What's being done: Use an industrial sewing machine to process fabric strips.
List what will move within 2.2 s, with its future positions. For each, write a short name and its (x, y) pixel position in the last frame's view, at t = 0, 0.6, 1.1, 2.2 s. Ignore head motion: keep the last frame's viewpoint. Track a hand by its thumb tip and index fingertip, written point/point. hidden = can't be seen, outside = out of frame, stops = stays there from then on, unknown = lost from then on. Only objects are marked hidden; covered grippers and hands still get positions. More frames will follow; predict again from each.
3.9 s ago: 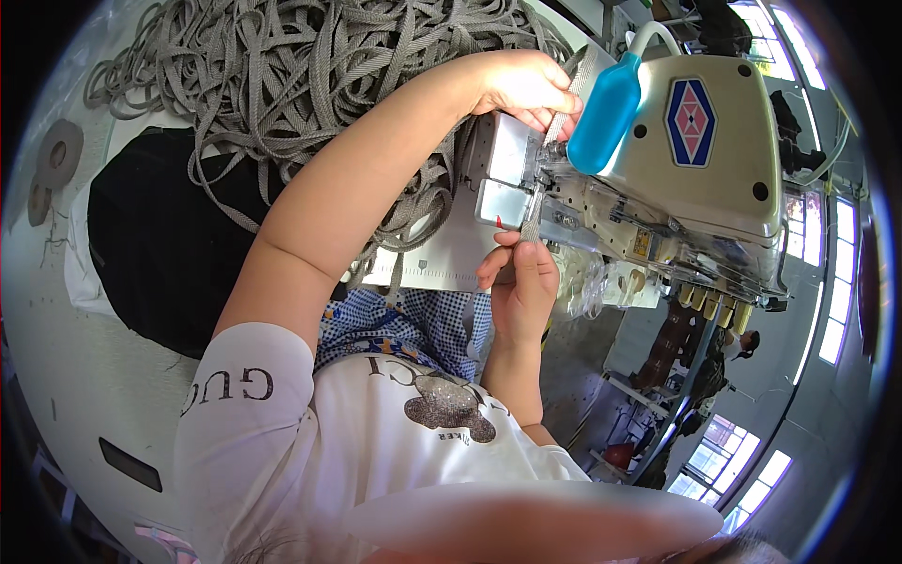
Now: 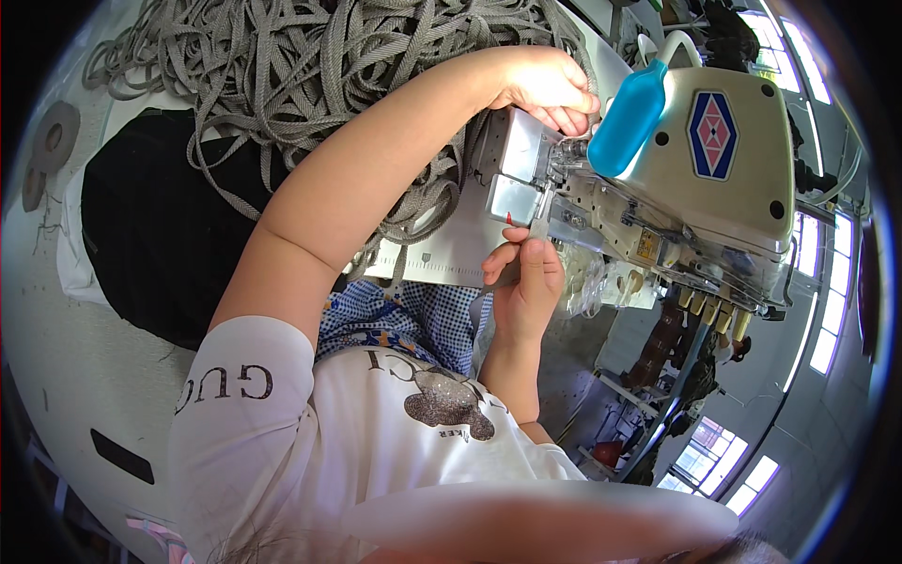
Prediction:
left hand: (600, 105)/(592, 114) (582, 133)/(602, 126) (596, 115)/(594, 120) (585, 107)/(593, 113)

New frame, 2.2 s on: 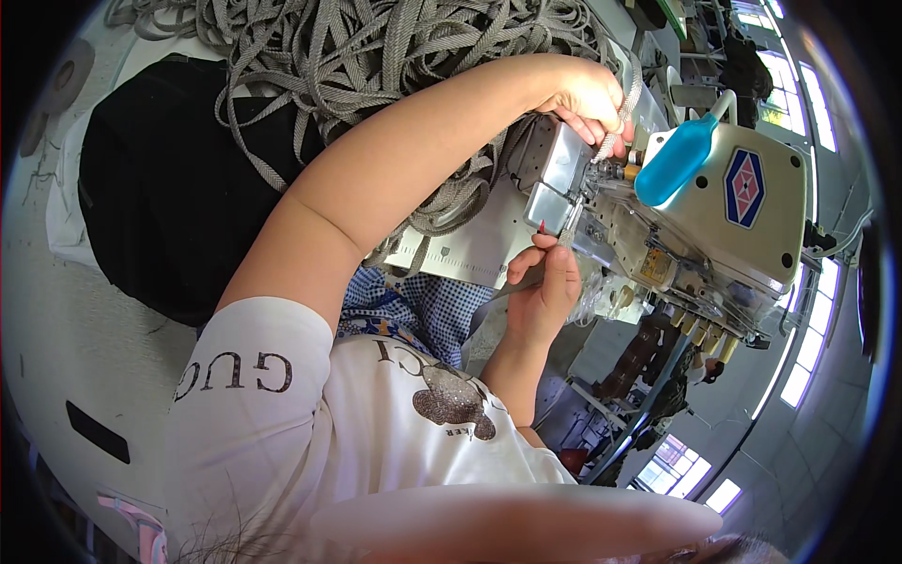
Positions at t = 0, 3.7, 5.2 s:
left hand: (621, 132)/(625, 138) (629, 150)/(623, 151) (623, 145)/(622, 143)

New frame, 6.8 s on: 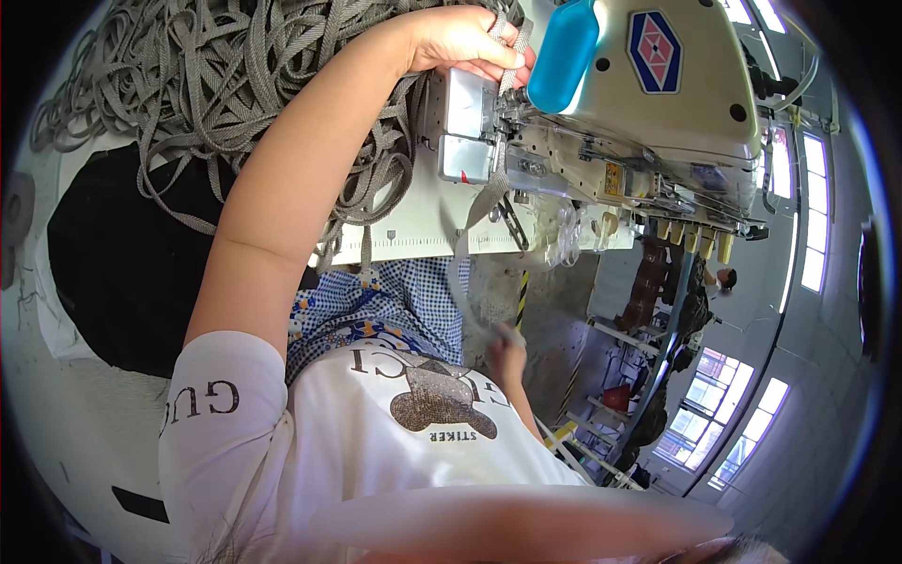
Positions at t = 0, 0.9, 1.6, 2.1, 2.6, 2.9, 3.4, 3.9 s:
right hand: (501, 335)/(499, 330) (501, 199)/(475, 197) (506, 192)/(479, 195) stops

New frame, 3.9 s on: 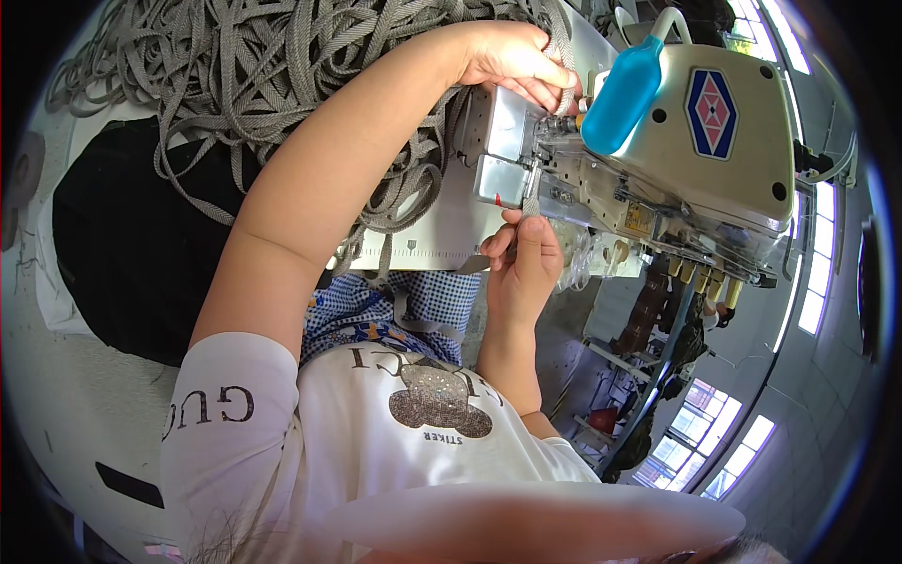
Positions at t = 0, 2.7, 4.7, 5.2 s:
left hand: (579, 84)/(572, 93) (579, 25)/(592, 47) (580, 95)/(574, 98) (584, 91)/(583, 99)

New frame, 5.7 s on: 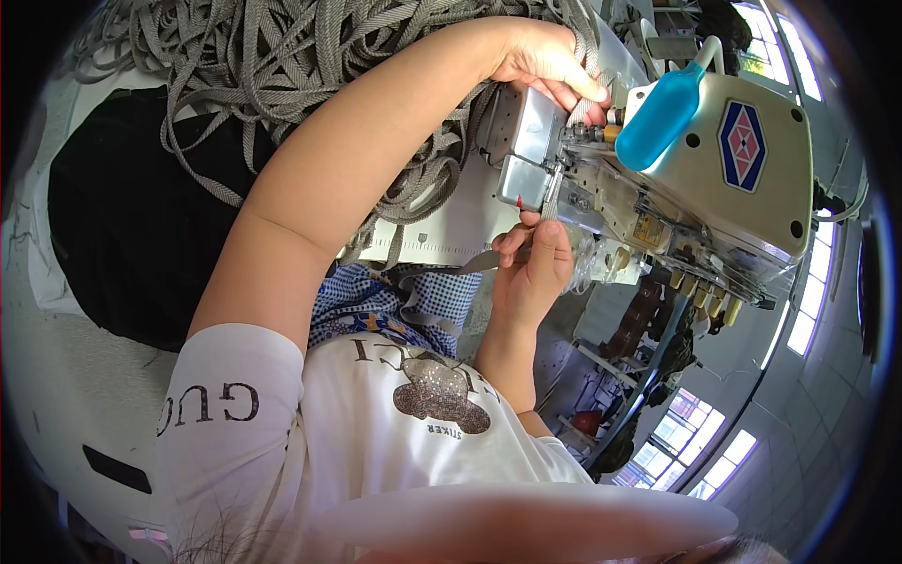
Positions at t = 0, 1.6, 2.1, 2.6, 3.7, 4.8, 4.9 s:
left hand: (606, 98)/(602, 105) (605, 95)/(603, 105) (605, 94)/(603, 103) (606, 92)/(602, 101) (607, 70)/(599, 85) stops

